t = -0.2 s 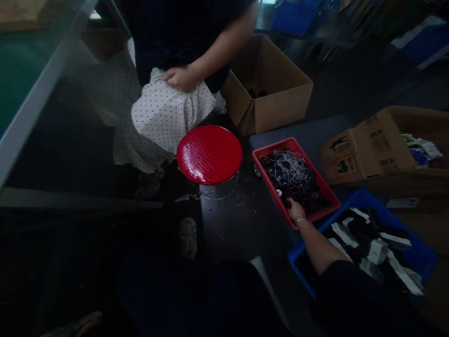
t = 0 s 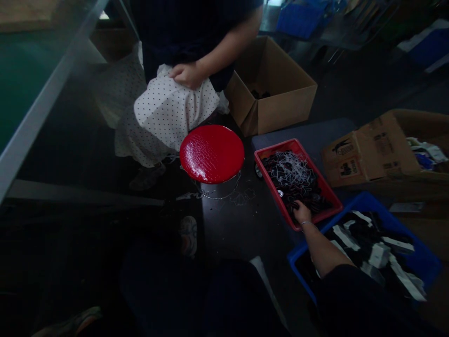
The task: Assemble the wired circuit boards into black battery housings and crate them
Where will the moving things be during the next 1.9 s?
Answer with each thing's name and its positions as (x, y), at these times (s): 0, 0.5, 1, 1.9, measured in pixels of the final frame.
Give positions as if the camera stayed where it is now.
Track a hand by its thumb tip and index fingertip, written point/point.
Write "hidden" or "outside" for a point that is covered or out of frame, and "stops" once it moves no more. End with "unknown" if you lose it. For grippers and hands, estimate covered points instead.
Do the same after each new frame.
right hand: (291, 206)/(293, 204) (305, 198)/(307, 199) unknown

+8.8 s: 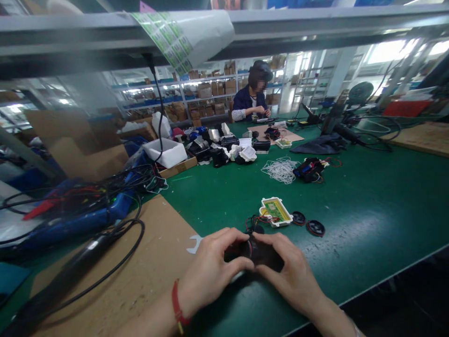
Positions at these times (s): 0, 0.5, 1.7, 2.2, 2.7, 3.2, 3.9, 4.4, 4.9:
left hand: (254, 263)/(253, 247) (253, 260)/(250, 247) (258, 265)/(243, 257) (251, 256)/(254, 239) (245, 259)/(257, 256) (246, 261)/(255, 237) (245, 261)/(256, 246) stops

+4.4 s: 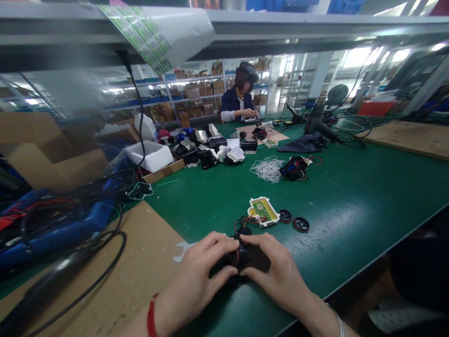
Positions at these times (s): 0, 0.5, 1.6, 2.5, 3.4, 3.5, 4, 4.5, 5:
black battery housing: (253, 256) (254, 256) (252, 257) (262, 256) (259, 262) (260, 261) (260, 260) (259, 263) (259, 258)
flat silver wrench: (189, 249) (189, 249) (189, 249) (198, 304) (200, 299) (210, 293) (213, 292) (241, 284) (241, 270)
round black cap with red ring: (235, 256) (236, 257) (233, 262) (249, 260) (243, 264) (244, 264) (243, 264) (242, 265) (244, 261)
left hand: (233, 265)/(241, 252) (233, 266)/(243, 253) (225, 273)/(240, 266) (226, 284)/(225, 288) (223, 290)/(223, 292) (221, 286)/(220, 290) (226, 287)/(226, 289) (237, 274)/(233, 279) (227, 272)/(226, 280)
right hand: (246, 268)/(242, 240) (246, 270)/(242, 242) (244, 270)/(238, 242) (260, 268)/(252, 242) (256, 276)/(245, 249) stops

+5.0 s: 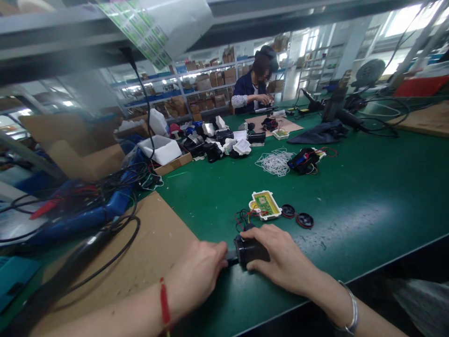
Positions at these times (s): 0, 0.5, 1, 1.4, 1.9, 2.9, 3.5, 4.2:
black battery housing: (253, 250) (252, 251) (252, 251) (254, 254) (255, 255) (257, 231) (274, 251) (271, 203)
wired circuit board in white lid: (265, 204) (265, 204) (265, 204) (265, 204) (265, 204) (265, 204) (259, 210) (218, 215)
flat silver wrench: (229, 259) (230, 254) (201, 271) (202, 280) (205, 296) (165, 227) (185, 226) (185, 226)
round black cap with red ring: (239, 251) (235, 252) (237, 253) (238, 256) (238, 262) (256, 219) hidden hidden
left hand: (222, 260)/(221, 267) (232, 256)/(229, 266) (235, 256)/(230, 267) (240, 261)/(234, 271) (233, 271)/(232, 281) (194, 219)/(203, 216) (230, 226)/(252, 202) (223, 232)/(223, 235)
right hand: (250, 267)/(242, 241) (249, 266)/(242, 240) (251, 266)/(243, 241) (254, 268)/(244, 241) (251, 269)/(241, 245) (258, 234)/(258, 207) (288, 245)/(280, 224) (274, 198)/(268, 181)

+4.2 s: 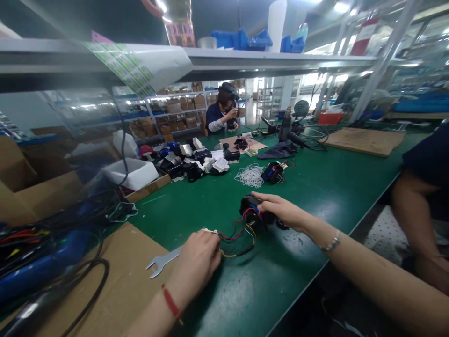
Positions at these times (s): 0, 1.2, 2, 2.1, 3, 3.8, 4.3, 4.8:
black battery housing: (257, 212) (233, 216) stops
wired circuit board in white lid: (208, 234) (236, 276) (236, 276) (236, 276) (236, 276) (236, 276) (255, 292) (265, 283)
white rubber gasket loop: hidden (256, 170) (211, 230) (211, 253) (231, 330) (238, 284) (250, 281) (256, 268)
left hand: (218, 248)/(218, 252) (212, 246)/(217, 245) (200, 238)/(205, 221) (198, 237)/(207, 227) (217, 290)/(217, 297) (217, 272)/(225, 264) (233, 267)/(240, 269) (238, 258)/(242, 268)
right hand: (259, 206)/(251, 192) (254, 164)/(255, 166) (219, 225)/(225, 228) (212, 257)/(217, 262) (235, 305)/(242, 303) (265, 289)/(263, 293) (264, 253)/(271, 256) (273, 242)/(277, 246)

